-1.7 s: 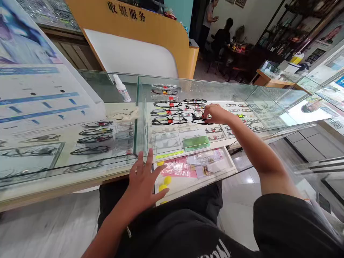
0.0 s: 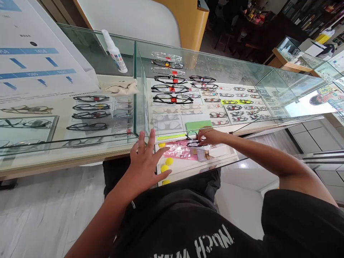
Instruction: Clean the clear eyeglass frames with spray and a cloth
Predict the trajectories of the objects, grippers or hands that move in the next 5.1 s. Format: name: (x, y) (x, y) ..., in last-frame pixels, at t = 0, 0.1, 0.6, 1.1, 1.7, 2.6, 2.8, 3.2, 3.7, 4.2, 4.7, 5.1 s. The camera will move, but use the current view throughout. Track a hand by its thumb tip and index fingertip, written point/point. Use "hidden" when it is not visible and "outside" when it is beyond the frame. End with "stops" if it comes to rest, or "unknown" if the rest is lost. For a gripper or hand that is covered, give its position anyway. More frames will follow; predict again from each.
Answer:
dark-framed eyeglasses (two pairs together): (196, 140) (196, 132) (197, 121) stops
thin dark eyeglasses (two pairs together): (203, 82) (203, 82) (203, 82) (203, 82) (203, 82) (203, 82) (203, 82) (203, 82) (202, 83) (205, 90) (196, 147) (198, 111)
right hand: (199, 144)/(199, 143) (199, 136)/(200, 135) (199, 126)/(199, 126) (200, 126)/(199, 127) (198, 127)/(199, 126) (192, 124)/(193, 117) (190, 142)/(188, 135) (206, 84)/(205, 85) (203, 89)/(203, 87) (209, 95)/(207, 96) (203, 151)/(202, 152) (200, 117)/(198, 117)

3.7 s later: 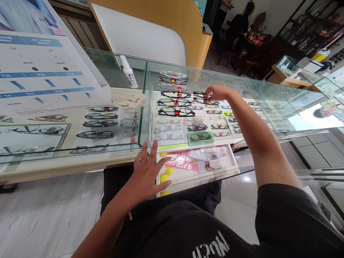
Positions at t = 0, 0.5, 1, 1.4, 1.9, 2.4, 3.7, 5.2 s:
thin dark eyeglasses (two pairs together): (205, 97) (207, 104) (197, 158) (200, 122) (197, 115) (196, 116) (195, 111) (196, 118)
right hand: (205, 103)/(205, 100) (211, 109)/(209, 110) (204, 163)/(203, 164) (202, 128)/(200, 128) (199, 120)/(197, 120) (198, 119)/(198, 121) (196, 115)/(195, 119) (179, 111)/(179, 112)

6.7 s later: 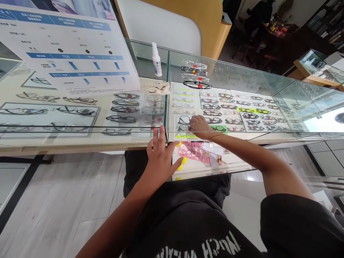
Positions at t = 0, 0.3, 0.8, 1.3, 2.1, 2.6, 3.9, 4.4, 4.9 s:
black and clear eyeglasses with red tags: (197, 82) (197, 82) (197, 82) (197, 82) (197, 82) (197, 82) (200, 89) (201, 154) (190, 115)
right hand: (191, 128)/(191, 129) (189, 130)/(190, 131) (188, 129)/(187, 126) (189, 124)/(187, 124) (189, 130)/(190, 131) (192, 155)/(189, 155) (201, 92)/(202, 94) (208, 154)/(207, 154) (195, 121)/(192, 123)

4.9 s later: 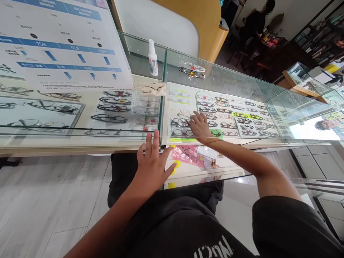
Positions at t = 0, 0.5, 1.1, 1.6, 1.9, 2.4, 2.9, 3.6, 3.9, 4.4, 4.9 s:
black and clear eyeglasses with red tags: (185, 118) (181, 108) (181, 109) stops
right hand: (191, 125)/(188, 126) (184, 112)/(184, 113) (182, 113)/(181, 113) (183, 113)/(183, 114) (182, 113)/(182, 114) (182, 111)/(184, 109) (182, 109)/(183, 107) (184, 107)/(183, 111) (182, 106)/(183, 110) (178, 153)/(180, 155) (193, 67)/(194, 69)

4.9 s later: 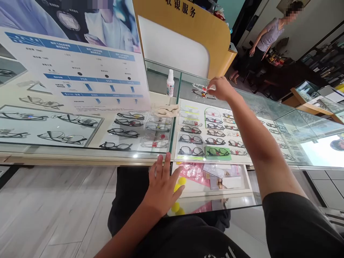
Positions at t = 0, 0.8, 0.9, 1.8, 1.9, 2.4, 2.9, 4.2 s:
yellow-tagged black and clear eyeglasses: (204, 92) (207, 97) (206, 109) (192, 127) (191, 126) (191, 113) stops
left hand: (181, 182)/(181, 168) (181, 181)/(181, 167) (181, 181)/(181, 167) (181, 184)/(181, 169) (181, 184)/(181, 168) (178, 184)/(180, 169) (175, 187)/(180, 170) (176, 184)/(179, 169)
right hand: (206, 90)/(207, 91) (210, 99)/(208, 100) (211, 109)/(207, 111) (198, 140)/(195, 138) (196, 134)/(192, 131) (195, 114)/(194, 114) (192, 115)/(191, 115) (184, 111)/(185, 109)

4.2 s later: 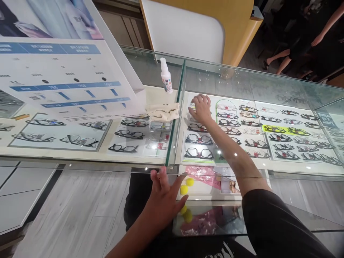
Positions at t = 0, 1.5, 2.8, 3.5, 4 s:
lens advertising stand: (62, 57) hidden (308, 106) stops
white drawer with small red tags: hidden hidden (102, 182) (108, 169) (108, 171)
glass display case door: (236, 215) (246, 202) (260, 150) (259, 150) (268, 159)
left hand: (180, 192)/(184, 176) outside/(125, 6) (155, 195)/(155, 193) (116, 161)/(122, 160) (120, 166)/(124, 166)
right hand: (190, 107)/(192, 104) (212, 234)/(212, 212) (236, 168)/(247, 160) (240, 167)/(251, 154) (241, 171)/(253, 155)

